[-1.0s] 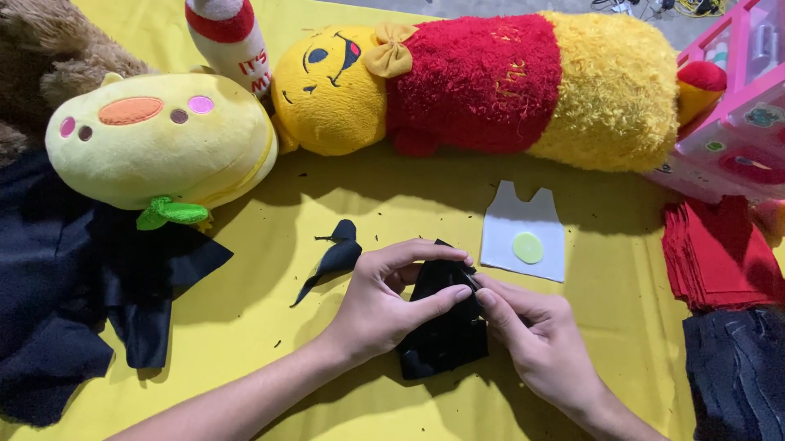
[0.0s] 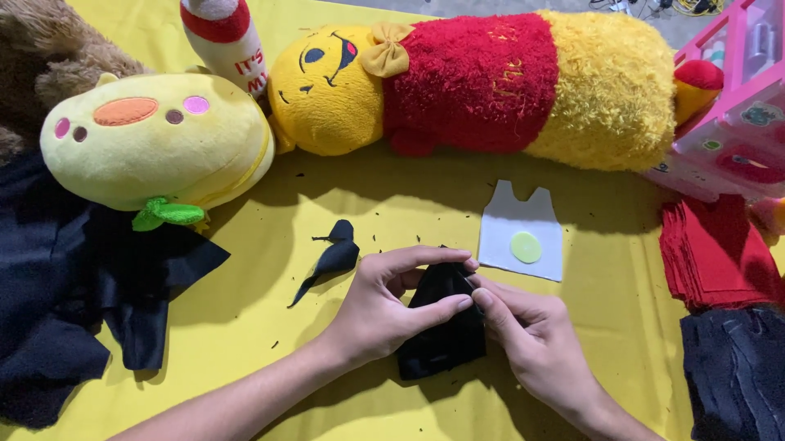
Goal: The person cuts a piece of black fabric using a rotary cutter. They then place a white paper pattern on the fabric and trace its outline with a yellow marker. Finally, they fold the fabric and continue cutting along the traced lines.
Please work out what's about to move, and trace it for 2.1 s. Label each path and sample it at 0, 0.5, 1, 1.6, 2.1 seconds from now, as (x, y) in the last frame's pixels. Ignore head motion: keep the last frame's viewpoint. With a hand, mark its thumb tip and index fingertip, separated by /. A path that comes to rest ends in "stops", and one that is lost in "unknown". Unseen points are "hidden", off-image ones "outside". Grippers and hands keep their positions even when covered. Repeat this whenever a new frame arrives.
left hand: (467, 300)/(471, 256) (468, 306)/(472, 252) (468, 309)/(473, 250) (469, 311)/(473, 244) (472, 318)/(476, 245)
right hand: (480, 298)/(461, 271) (480, 297)/(454, 286) (478, 295)/(450, 283) (483, 295)/(476, 333) (481, 294)/(455, 323)

